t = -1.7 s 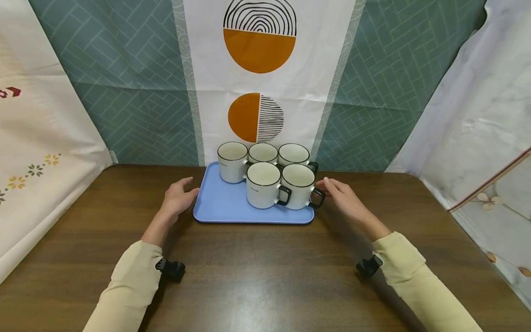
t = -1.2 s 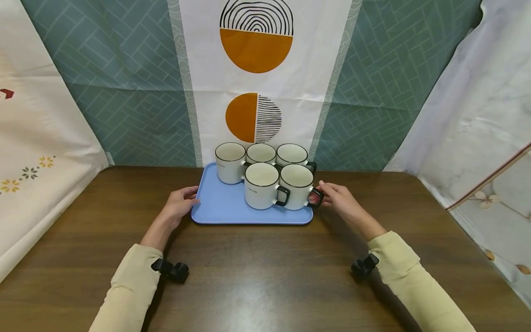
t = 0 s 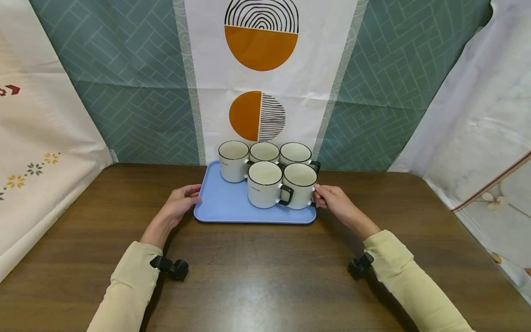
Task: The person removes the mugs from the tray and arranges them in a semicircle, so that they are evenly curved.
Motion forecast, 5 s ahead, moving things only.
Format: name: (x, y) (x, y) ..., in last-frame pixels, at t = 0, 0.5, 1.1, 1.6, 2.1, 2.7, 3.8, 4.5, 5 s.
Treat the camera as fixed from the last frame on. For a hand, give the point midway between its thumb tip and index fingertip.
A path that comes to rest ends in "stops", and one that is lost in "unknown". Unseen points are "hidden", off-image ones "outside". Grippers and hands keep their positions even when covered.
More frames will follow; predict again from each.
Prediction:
white mug with black handle: (299, 185) (300, 186) (321, 160) (344, 150) (345, 163) (342, 168) stops
right hand: (315, 193) (317, 191) (345, 167) (364, 156) (359, 164) (356, 170) (351, 155) (284, 187) (274, 199)

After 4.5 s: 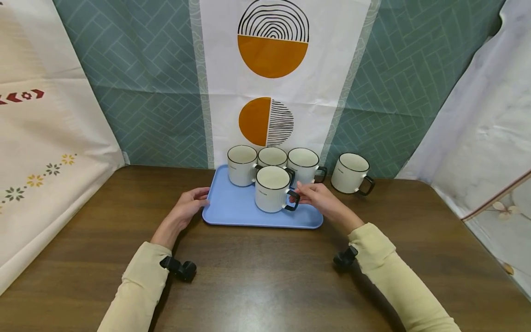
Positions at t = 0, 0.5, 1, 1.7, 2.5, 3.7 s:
white mug with black handle: (272, 189) (272, 189) (271, 190) (272, 187) (355, 130) (390, 178)
right hand: (291, 191) (282, 203) (285, 196) (290, 189) (374, 138) (406, 179)

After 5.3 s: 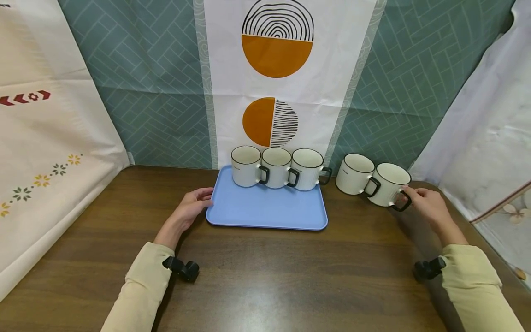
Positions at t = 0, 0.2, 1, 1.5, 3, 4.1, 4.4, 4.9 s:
white mug with black handle: (306, 169) (306, 169) (306, 169) (306, 169) (307, 170) (366, 141) (410, 142) (452, 160)

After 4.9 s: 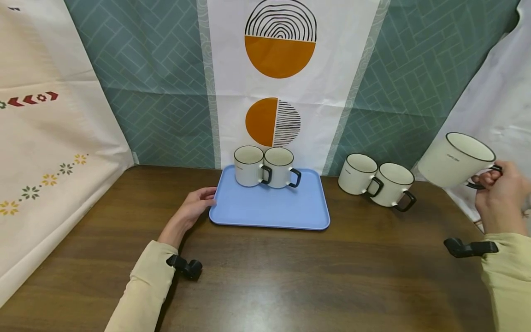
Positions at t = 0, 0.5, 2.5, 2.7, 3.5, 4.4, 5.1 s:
white mug with black handle: (455, 160) (440, 195) (422, 208) stops
right hand: (493, 164) (477, 199) (452, 206) (452, 182) (321, 163) (283, 172) (285, 171)

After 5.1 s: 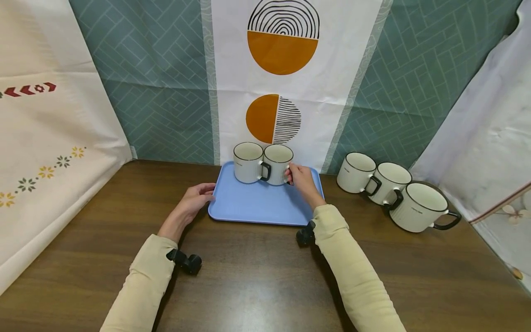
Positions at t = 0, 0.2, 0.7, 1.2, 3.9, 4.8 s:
white mug with black handle: (278, 164) (279, 164) (297, 158) (329, 165) (417, 232) (417, 232)
right hand: (285, 168) (287, 167) (309, 162) (349, 170) (445, 208) (320, 159)

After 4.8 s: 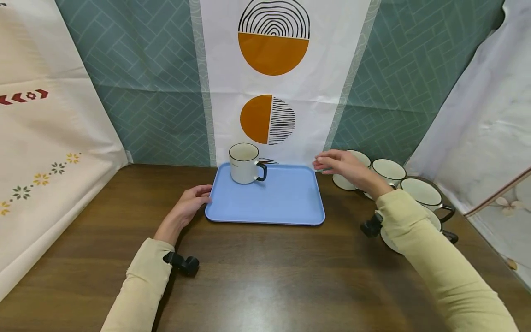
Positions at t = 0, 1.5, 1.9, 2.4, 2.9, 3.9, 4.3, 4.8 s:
white mug with black handle: (244, 163) (242, 164) (242, 165) (246, 170) (267, 172) (343, 217) (359, 234) (374, 242)
right hand: (315, 158) (245, 170) (249, 169) (256, 172) (282, 175) (367, 225) (387, 245) (409, 256)

